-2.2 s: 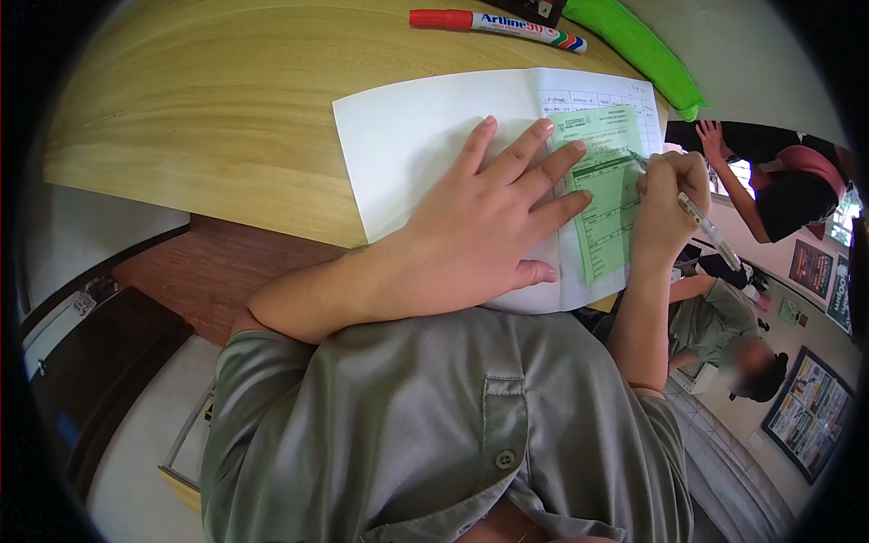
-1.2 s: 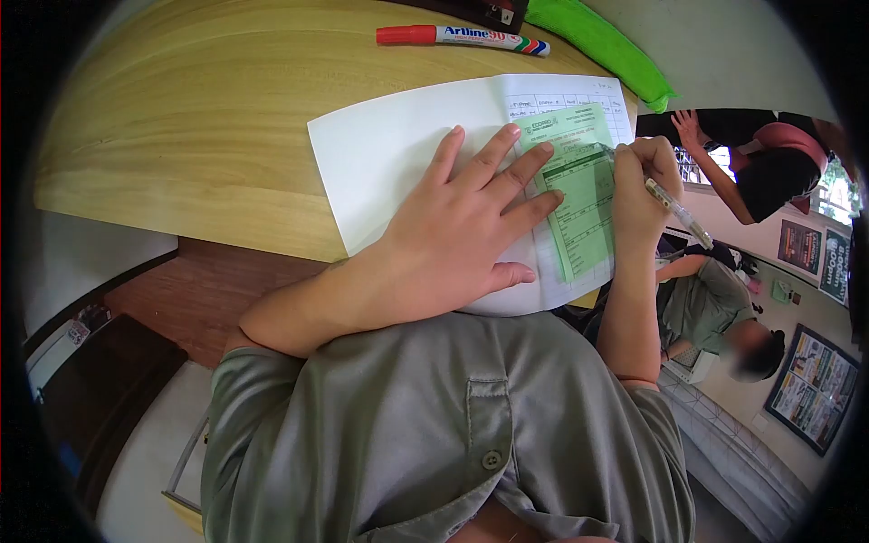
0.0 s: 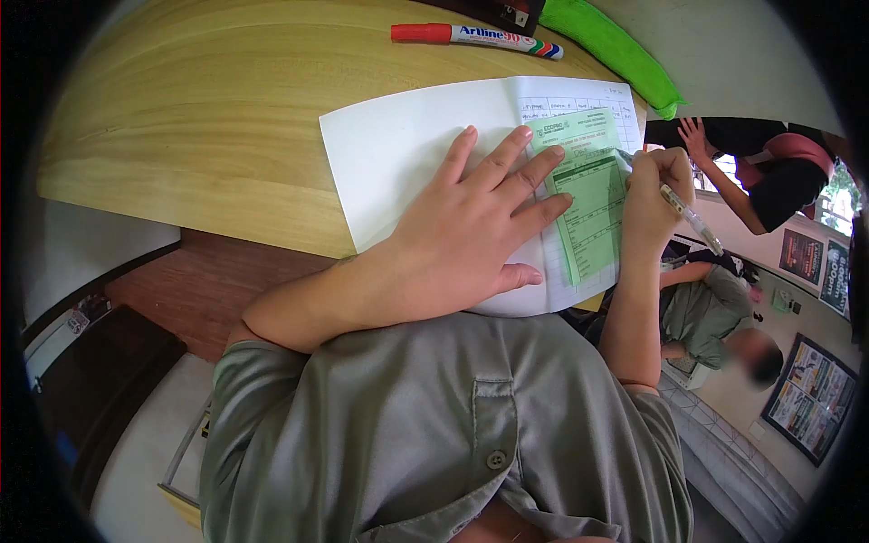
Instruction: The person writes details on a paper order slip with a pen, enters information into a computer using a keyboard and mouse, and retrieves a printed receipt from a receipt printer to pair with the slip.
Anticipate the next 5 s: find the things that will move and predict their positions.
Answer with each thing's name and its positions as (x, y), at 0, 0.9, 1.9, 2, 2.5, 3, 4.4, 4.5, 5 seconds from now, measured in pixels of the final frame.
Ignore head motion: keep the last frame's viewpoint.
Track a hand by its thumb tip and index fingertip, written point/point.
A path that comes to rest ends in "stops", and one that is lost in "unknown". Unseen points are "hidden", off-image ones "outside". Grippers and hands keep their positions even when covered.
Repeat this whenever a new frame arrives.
clear ballpoint pen: (673, 200) (686, 202) (648, 282) (646, 282) (642, 280) (659, 264) (648, 246) stops
green paper order slip: hidden (588, 196) (592, 200) (592, 200) (592, 200) (592, 200) (569, 142) stops
right hand: (636, 154)/(644, 171) (651, 150)/(656, 167) (615, 241)/(627, 240) (613, 243)/(625, 243) (608, 244)/(619, 245) (617, 228)/(626, 229) (599, 193)/(616, 212) stops

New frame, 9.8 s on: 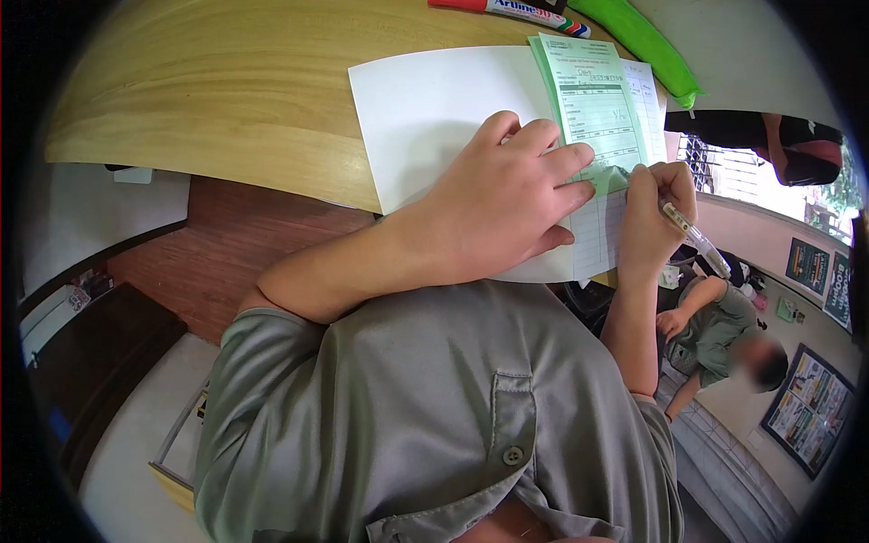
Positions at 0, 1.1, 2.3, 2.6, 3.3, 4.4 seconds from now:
clear ballpoint pen: hidden (676, 224) (683, 223) (703, 212) (694, 212) (602, 230)
green paper order slip: (592, 110) hidden (596, 112) (596, 114) (591, 114) (542, 132)

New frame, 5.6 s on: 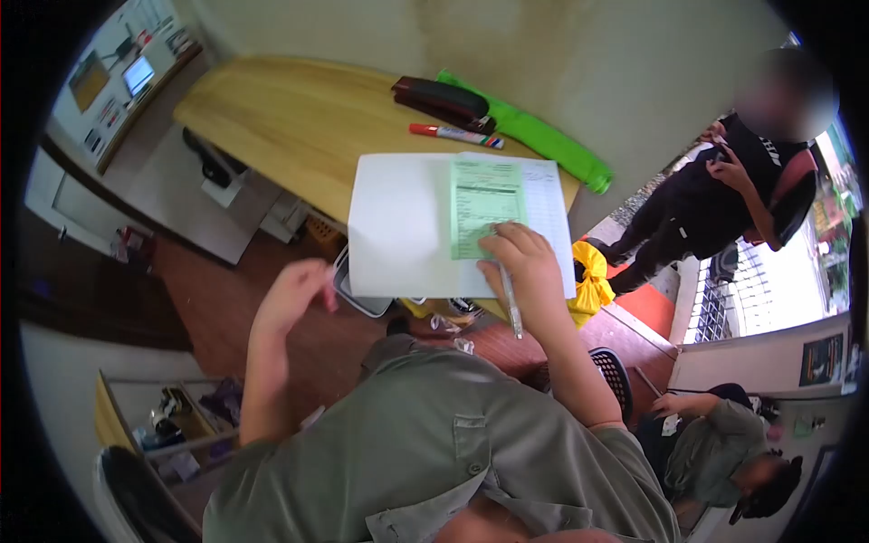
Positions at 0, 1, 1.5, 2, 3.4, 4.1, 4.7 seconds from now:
clear ballpoint pen: (508, 288) (250, 266) (207, 148) (336, 76) hidden hidden hidden
green paper order slip: (486, 209) (175, 289) (136, 289) (135, 312) (133, 121) (131, 108) (131, 108)
left hand: (331, 277)/(329, 292) (179, 293)/(182, 280) (139, 292)/(143, 287) (139, 315)/(138, 318) (133, 119)/(136, 118) (141, 104)/(142, 99) (142, 103)/(143, 97)
right hand: (484, 264)/(487, 242) (233, 259)/(233, 250) (202, 148)/(207, 146) (329, 80)/(345, 72) (140, 155)/(143, 153) (150, 108)/(152, 100) (149, 108)/(152, 99)

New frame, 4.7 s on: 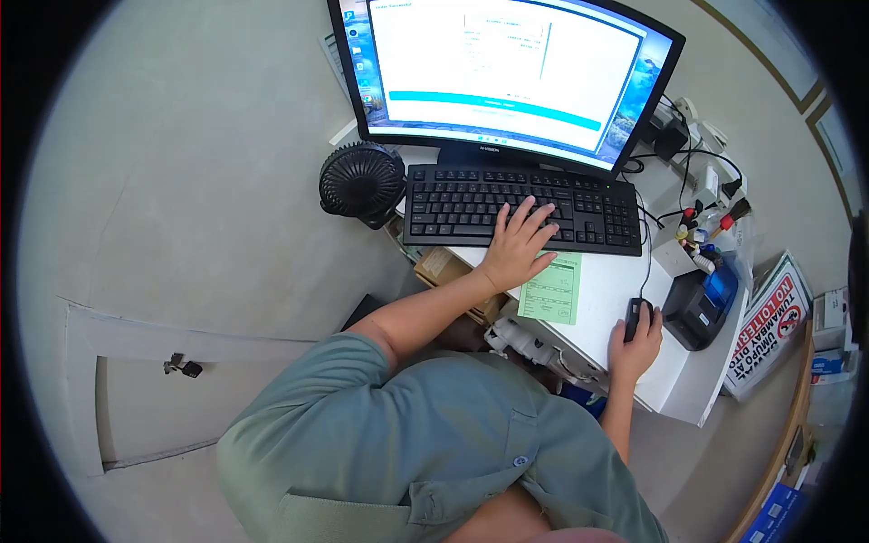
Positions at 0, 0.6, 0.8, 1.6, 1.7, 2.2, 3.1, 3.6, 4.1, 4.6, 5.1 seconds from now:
left hand: (552, 254)/(553, 226) (552, 251)/(552, 225) (551, 250)/(551, 224) (549, 250)/(550, 225) (549, 250)/(550, 225) (530, 250)/(527, 227) (470, 233)/(461, 212) (482, 232)/(471, 213) (510, 246)/(499, 216) (543, 331)/(552, 298) (536, 326)/(551, 298)
right hand: (626, 322)/(645, 302) (628, 323)/(647, 302) (629, 322)/(647, 301) (625, 322)/(643, 301) (625, 321)/(642, 300) (623, 318)/(647, 299) (484, 240)/(490, 219) (507, 244)/(516, 224) (627, 321)/(650, 303) stops

